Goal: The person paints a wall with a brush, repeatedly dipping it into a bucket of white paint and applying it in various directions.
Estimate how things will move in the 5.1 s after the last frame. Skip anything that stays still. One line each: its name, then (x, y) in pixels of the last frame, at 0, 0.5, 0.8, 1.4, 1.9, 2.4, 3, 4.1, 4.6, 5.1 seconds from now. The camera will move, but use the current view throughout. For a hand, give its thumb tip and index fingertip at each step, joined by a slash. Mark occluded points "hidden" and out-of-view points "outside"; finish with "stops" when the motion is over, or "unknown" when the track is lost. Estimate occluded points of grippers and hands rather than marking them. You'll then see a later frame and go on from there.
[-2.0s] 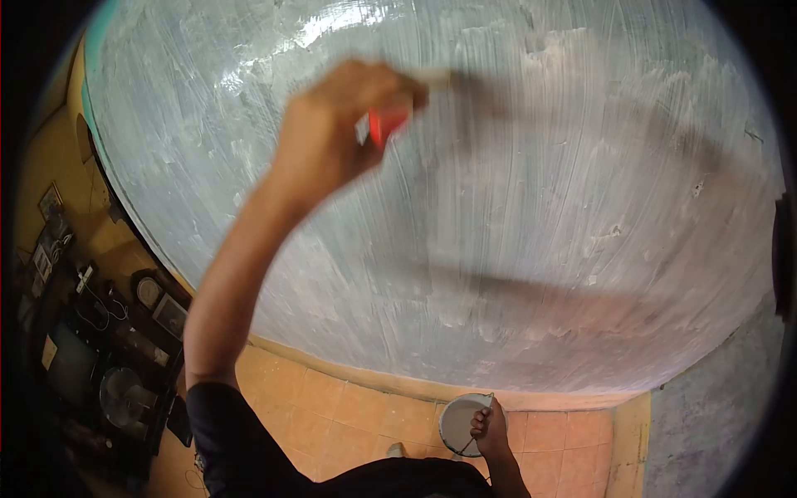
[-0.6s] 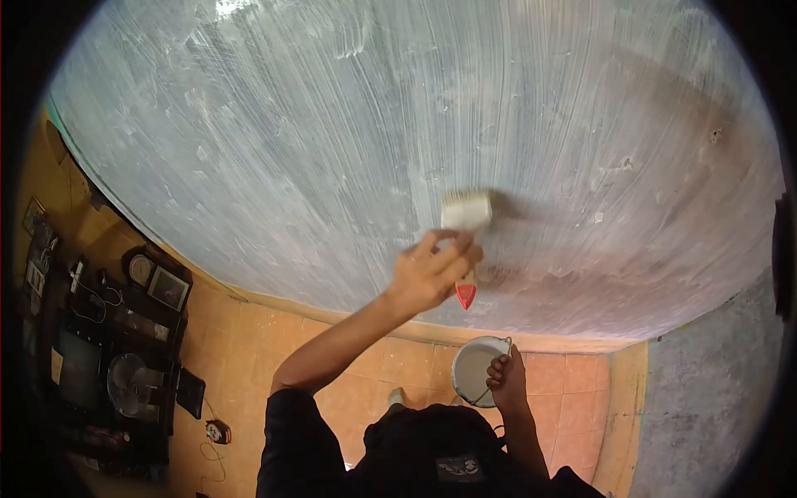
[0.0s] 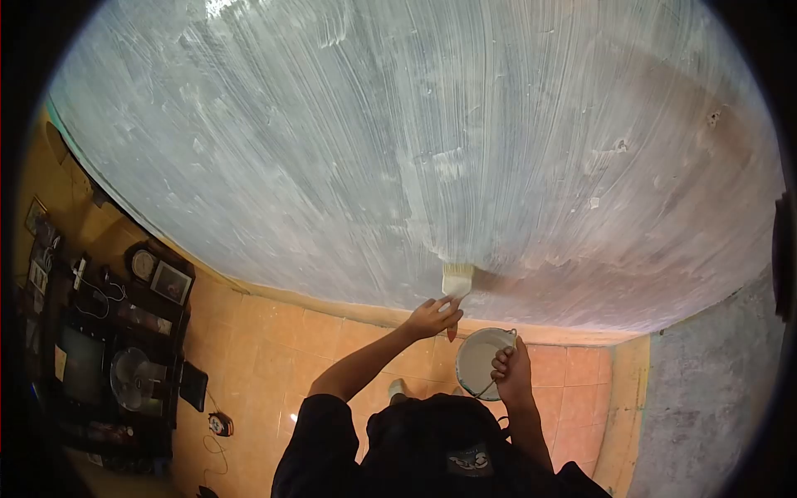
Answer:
paintbrush with red-tipped handle: (456, 295) (414, 255) (373, 102) (376, 147) (414, 293) (386, 306) (419, 320) (411, 320) (383, 323) (373, 325)
small paint bucket with wire handle: (487, 364) (491, 364) (472, 361) (463, 365) (465, 356) (451, 350) (431, 343) (427, 343) (400, 341) (392, 334)
left hand: (449, 319)/(459, 311) (409, 278)/(421, 269) (364, 121)/(374, 109) (375, 185)/(390, 174) (410, 317)/(421, 307) (380, 302)/(380, 301) (427, 327)/(422, 325) (419, 327)/(414, 325) (389, 326)/(386, 322) (376, 327)/(377, 319)
right hand: (519, 337)/(508, 352) (522, 334)/(511, 350) (505, 333)/(495, 349) (492, 336)/(482, 351) (496, 330)/(486, 345) (480, 319)/(466, 336) (484, 303)/(445, 330) (485, 306)/(444, 331) (451, 308)/(414, 329) (440, 298)/(405, 315)

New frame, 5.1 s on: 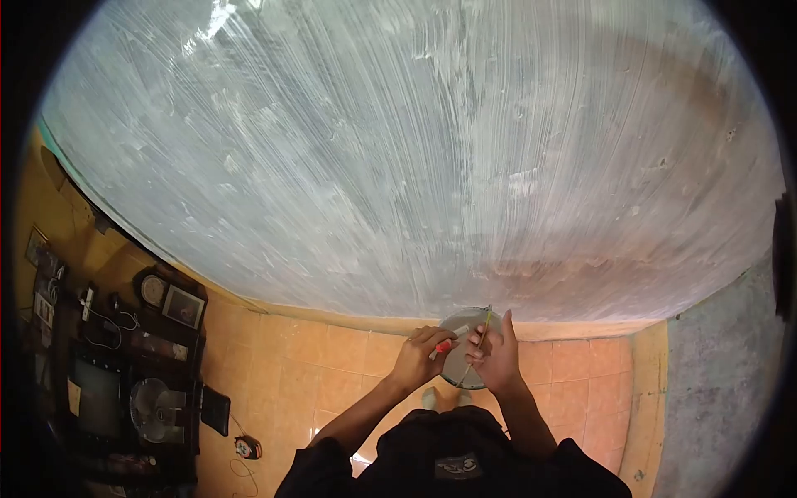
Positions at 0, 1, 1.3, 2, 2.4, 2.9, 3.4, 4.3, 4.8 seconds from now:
paintbrush with red-tipped handle: (448, 344) (430, 78) (436, 8) (449, 291) (452, 297) (481, 135) outside (470, 310) (423, 219)
small paint bucket with wire handle: (471, 350) (467, 349) (470, 349) (491, 356) (502, 360) (497, 359) (509, 364) (520, 376) (509, 370)
left hand: (451, 345)/(452, 337) (418, 80)/(428, 76) outside (452, 314)/(464, 300) (450, 319)/(461, 304) (466, 145)/(486, 136) outside (467, 331)/(476, 320) (416, 239)/(433, 235)

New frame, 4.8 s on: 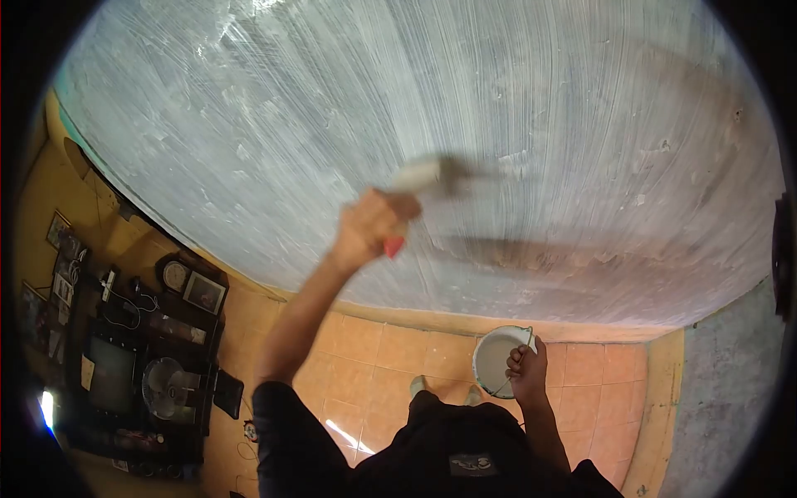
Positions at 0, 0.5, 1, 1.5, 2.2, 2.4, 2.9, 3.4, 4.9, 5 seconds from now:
paintbrush with red-tipped handle: (408, 199) (309, 27) (431, 268) (439, 281) outside outside (431, 252) (440, 312) (423, 278) (425, 277)
small paint bucket with wire handle: (504, 362) (490, 367) (493, 366) (495, 372) (507, 368) (506, 367) (505, 369) (497, 369) (418, 312) (420, 308)
left hand: (402, 218)/(416, 214) (309, 14)/outside (429, 289)/(439, 282) (435, 301)/(443, 291) (244, 8)/outside outside (428, 275)/(442, 264) (438, 335)/(449, 321) (429, 289)/(426, 283) (431, 287)/(427, 282)
right hand: (538, 336)/(524, 351) (521, 341)/(509, 353) (526, 343)/(513, 357) (527, 346)/(516, 361) (535, 340)/(524, 354) (537, 339)/(525, 352) (534, 343)/(524, 357) (524, 340)/(515, 354) (461, 276)/(430, 301) (469, 268)/(432, 296)

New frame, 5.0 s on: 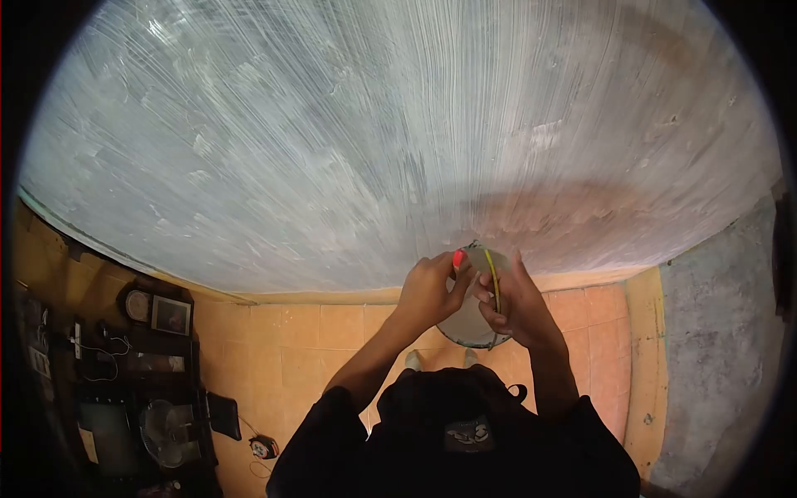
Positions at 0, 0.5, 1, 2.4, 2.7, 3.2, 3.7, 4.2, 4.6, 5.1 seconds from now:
paintbrush with red-tipped handle: (461, 263) (465, 264) (453, 262) (428, 274) (408, 226) outside (391, 136) (424, 268) (394, 219) hidden
small paint bucket with wire handle: (474, 301) (479, 292) (481, 294) (482, 294) (478, 298) (480, 314) (493, 313) (498, 314) (487, 315) (487, 318)
left hand: (469, 273)/(463, 268) (466, 278)/(466, 271) (463, 274)/(460, 268) (431, 287)/(436, 273) (407, 246)/(415, 231) unknown
right hand: (522, 250)/(485, 286) (530, 237)/(489, 274) (528, 238)/(492, 271) (516, 250)/(497, 271) (511, 255)/(492, 276) (510, 266)/(494, 288) (525, 270)/(510, 291) (530, 272)/(515, 292) (516, 272)/(503, 293) (519, 274)/(506, 294)

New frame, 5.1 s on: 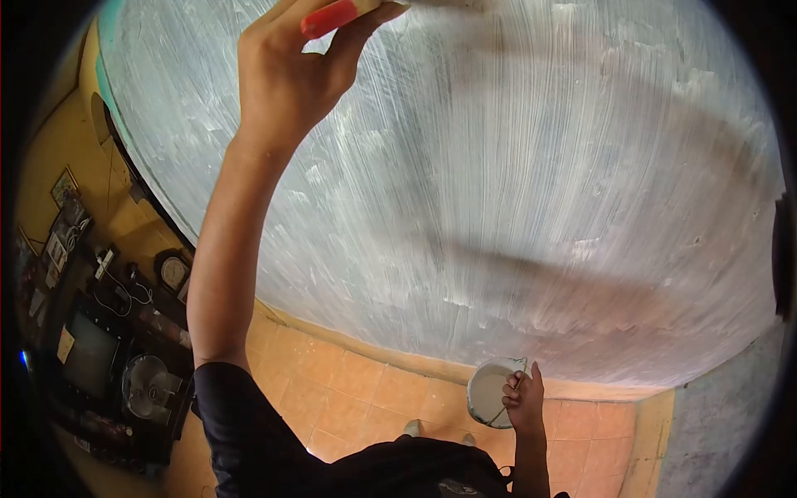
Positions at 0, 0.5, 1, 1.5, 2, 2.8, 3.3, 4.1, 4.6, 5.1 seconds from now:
paintbrush with red-tipped handle: (364, 6) (444, 278) (442, 344) (406, 205) (386, 110) (455, 331) (467, 116) (522, 172) (485, 348) (516, 247)
small paint bucket with wire handle: (498, 393) (499, 396) (494, 395) (486, 398) (481, 399) (495, 398) (502, 400) (513, 403) (526, 409) (524, 410)
left hand: (378, 16)/outside (441, 300)/(449, 299) (437, 362)/(445, 354) (392, 222)/(409, 204) (390, 133)/(403, 117) (449, 345)/(458, 340) (454, 130)/(474, 120) (516, 205)/(534, 197) (478, 369)/(491, 358) (504, 256)/(515, 246)
right hand: (536, 363)/(520, 377) (534, 365)/(520, 378) (530, 365)/(515, 381) (517, 365)/(505, 382) (515, 364)/(502, 381) (528, 369)/(514, 385) (532, 371)/(519, 386) (541, 373)/(529, 388) (550, 379)/(539, 394) (551, 379)/(539, 393)

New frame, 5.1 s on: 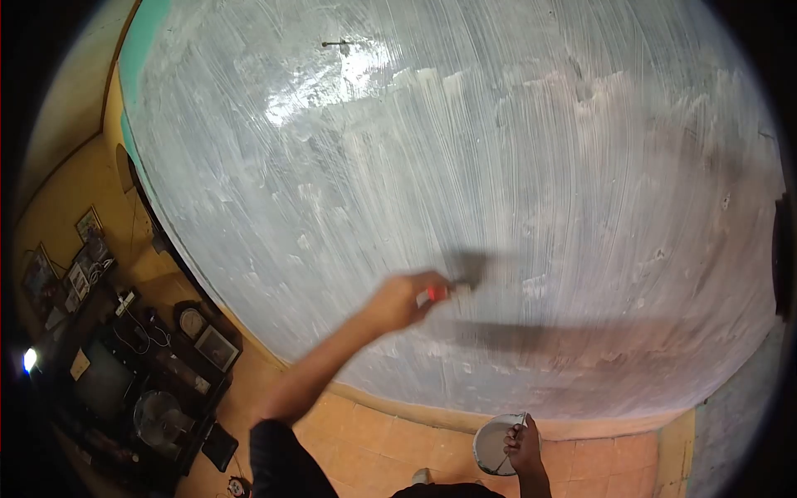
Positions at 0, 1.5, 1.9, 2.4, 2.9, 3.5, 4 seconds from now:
paintbrush with red-tipped handle: (450, 290) (493, 34) (587, 96) (594, 64) (604, 233) (468, 402) (381, 403)
small paint bucket with wire handle: (503, 444) (524, 449) (529, 451) (537, 456) (537, 457) (505, 453) (410, 421)
left hand: (440, 299)/(449, 290) (477, 31)/(500, 20) (580, 119)/(599, 106) (580, 64)/(597, 63) (587, 257)/(614, 248) (468, 404)/(469, 398) (383, 405)/(385, 402)
right hand: (529, 414)/(517, 428) (547, 419)/(535, 432) (553, 421)/(542, 435) (559, 427)/(548, 440) (560, 428)/(549, 442) (524, 424)/(514, 438) (436, 401)/(426, 414)

